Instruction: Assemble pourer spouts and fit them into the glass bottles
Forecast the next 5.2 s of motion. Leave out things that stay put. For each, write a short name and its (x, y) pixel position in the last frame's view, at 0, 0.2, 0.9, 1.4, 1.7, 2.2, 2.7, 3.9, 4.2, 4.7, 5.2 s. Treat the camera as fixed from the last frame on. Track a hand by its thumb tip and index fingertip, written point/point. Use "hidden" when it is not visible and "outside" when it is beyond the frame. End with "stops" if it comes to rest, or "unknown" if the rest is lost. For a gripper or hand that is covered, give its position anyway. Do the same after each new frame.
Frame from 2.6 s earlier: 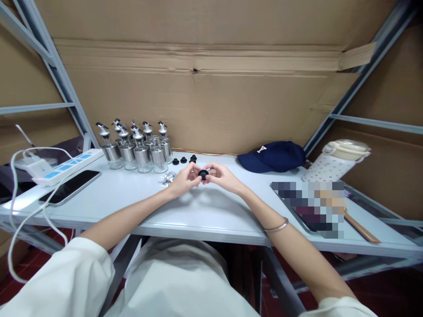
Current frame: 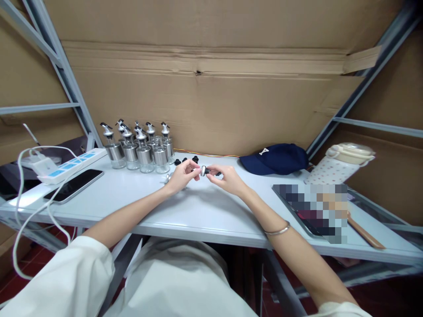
black round stopper: (207, 171) (207, 170) (208, 174) (209, 174) (210, 176) (207, 175) (212, 170) (207, 178) (208, 180) (204, 177) (205, 181)
left hand: (203, 170)/(198, 170) (203, 168)/(197, 169) (204, 171)/(198, 179) (203, 173)/(201, 179) (203, 175)/(202, 180) (201, 167)/(194, 177) (203, 171)/(203, 170) (204, 176)/(205, 174) (205, 178)/(206, 177) (207, 182)/(210, 174) (207, 186)/(211, 180)
right hand: (208, 176)/(203, 173) (208, 174)/(203, 170) (208, 177)/(209, 179) (207, 174)/(212, 180) (207, 170)/(211, 182) (212, 169)/(204, 165) (208, 178)/(215, 167) (208, 175)/(214, 172) (211, 167)/(215, 165) (222, 159)/(220, 160) (232, 175)/(223, 167)

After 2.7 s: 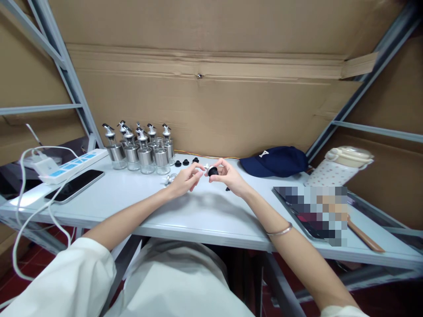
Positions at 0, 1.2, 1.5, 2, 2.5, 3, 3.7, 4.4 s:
silver pourer spout: (207, 171) (208, 171) (209, 174) (207, 171) (208, 175) (210, 178) (205, 173) (211, 179)
black round stopper: (213, 172) (208, 179) (209, 182) (205, 178) (206, 183) (207, 183) (204, 180) (206, 186)
black spout lever cap: hidden hidden hidden hidden (224, 173) (237, 176) (238, 176) (217, 171)
left hand: (203, 172)/(204, 172) (205, 177)/(205, 176) (205, 179)/(206, 178) (207, 183)/(210, 176) (208, 187)/(211, 181) (208, 188)/(212, 181) (205, 182)/(210, 176) (207, 188)/(215, 184)
right hand: (209, 179)/(216, 169) (209, 177)/(214, 173) (211, 169)/(215, 167) (222, 161)/(220, 162) (232, 177)/(223, 169) (236, 181)/(237, 179) (245, 180)/(243, 179) (221, 177)/(223, 179)

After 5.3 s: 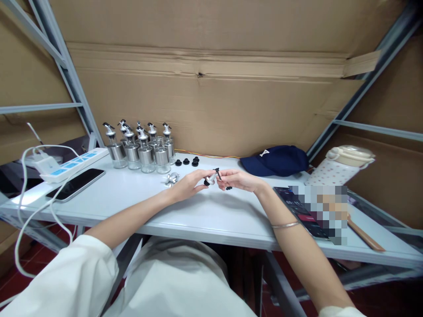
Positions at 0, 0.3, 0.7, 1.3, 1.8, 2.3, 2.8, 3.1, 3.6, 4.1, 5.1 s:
silver pourer spout: (211, 179) (211, 180) (212, 181) (212, 182) (209, 175) (206, 173) (207, 171) (206, 171) (207, 169) (206, 169) (213, 163)
black round stopper: (206, 183) (206, 184) (207, 187) (208, 186) (206, 181) (205, 180) (206, 178) (205, 177) (206, 175) (204, 175) (210, 170)
black spout lever cap: (217, 173) (217, 172) (218, 173) (219, 173) (212, 168) (206, 166) (207, 163) (207, 163) (208, 162) (207, 163) (214, 156)
left hand: (208, 187)/(215, 172) (208, 187)/(214, 166) (208, 189)/(217, 171) (209, 190)/(217, 170) (208, 186)/(212, 164) (208, 187)/(206, 164) (208, 185)/(203, 156) (207, 184)/(205, 158) (208, 184)/(208, 160) (206, 183)/(206, 160) (188, 155)/(188, 144)
right hand: (221, 179)/(222, 182) (220, 180)/(224, 182) (221, 184)/(223, 184) (222, 183)/(218, 182) (216, 174)/(216, 172) (209, 174)/(208, 170) (211, 168)/(210, 166) (210, 168)/(210, 167) (211, 168)/(212, 168) (206, 176)/(205, 166) (212, 166)/(217, 159)

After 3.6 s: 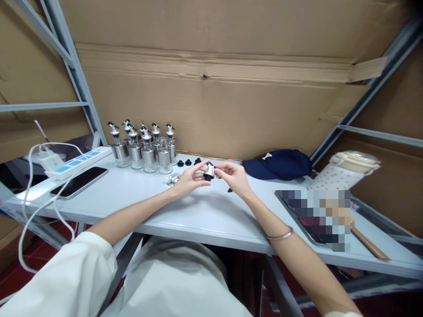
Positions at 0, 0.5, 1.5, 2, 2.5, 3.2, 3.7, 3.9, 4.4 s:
silver pourer spout: (210, 171) (208, 170) (215, 164) (228, 155) (234, 150) (218, 149) (216, 154) (216, 155) (216, 158)
black round stopper: (208, 177) (206, 177) (212, 172) (224, 161) (233, 156) (215, 160) (214, 165) (213, 166) (214, 169)
black spout lever cap: (210, 164) (210, 164) (217, 158) (231, 148) (235, 145) (221, 143) (218, 149) stops
glass bottle with steel sleeve: (165, 158) (165, 158) (165, 158) (166, 159) (202, 174) (209, 189) (207, 189) stops
left hand: (210, 185)/(210, 162) (209, 185)/(209, 161) (191, 156)/(191, 145) (166, 145)/(166, 138) (195, 155)/(192, 149) (215, 178)/(208, 153) (217, 197)/(211, 156) (217, 195)/(211, 155) (217, 194)/(213, 158)
right hand: (214, 170)/(215, 170) (208, 178)/(207, 167) (215, 168)/(219, 161) (224, 159)/(222, 156) (233, 156)/(231, 150) (208, 170)/(211, 151) (208, 172)/(210, 158) (208, 172)/(211, 158) (210, 173)/(210, 162)

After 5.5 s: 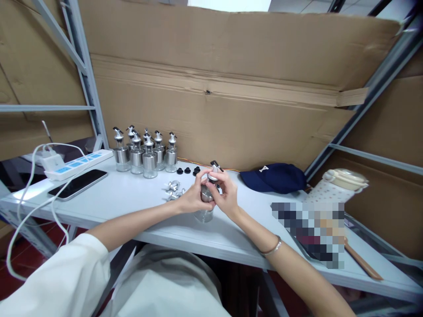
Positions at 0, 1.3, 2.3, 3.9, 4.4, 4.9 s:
silver pourer spout: (215, 171) (196, 134) (171, 141) stops
black round stopper: (213, 180) (195, 140) hidden hidden hidden hidden
black spout lever cap: (217, 166) (196, 125) (172, 134) (168, 135) stops
glass bottle with steel sleeve: (206, 202) (193, 163) (170, 159) (172, 153) stops
left hand: (215, 205)/(212, 171) (198, 173)/(188, 150) (172, 168)/(167, 154) (182, 132)/(172, 139) (180, 145)/(174, 144) (179, 140)/(173, 141)
right hand: (209, 185)/(209, 176) (231, 168)/(230, 167) (231, 170)/(226, 170) (230, 166)/(223, 170) (235, 165)/(229, 170) (237, 164)/(231, 169)

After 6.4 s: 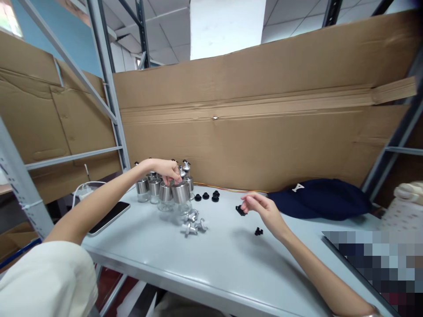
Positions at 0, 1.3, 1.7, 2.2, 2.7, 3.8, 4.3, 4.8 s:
glass bottle with steel sleeve: hidden hidden hidden hidden hidden (145, 197) (153, 191) (156, 190)
left hand: (181, 183)/(175, 185) (174, 154)/(173, 159) (167, 158)/(162, 160) (174, 162)/(165, 167) (173, 170)/(169, 169) (145, 183)/(141, 184) (154, 180)/(150, 180) (152, 163)/(152, 160)
right hand: (247, 196)/(243, 201) (243, 200)/(240, 203) (243, 198)/(240, 202) (247, 195)/(244, 200) (258, 189)/(256, 196) (253, 195)/(254, 200) (250, 196)/(252, 201) (248, 198)/(250, 203)

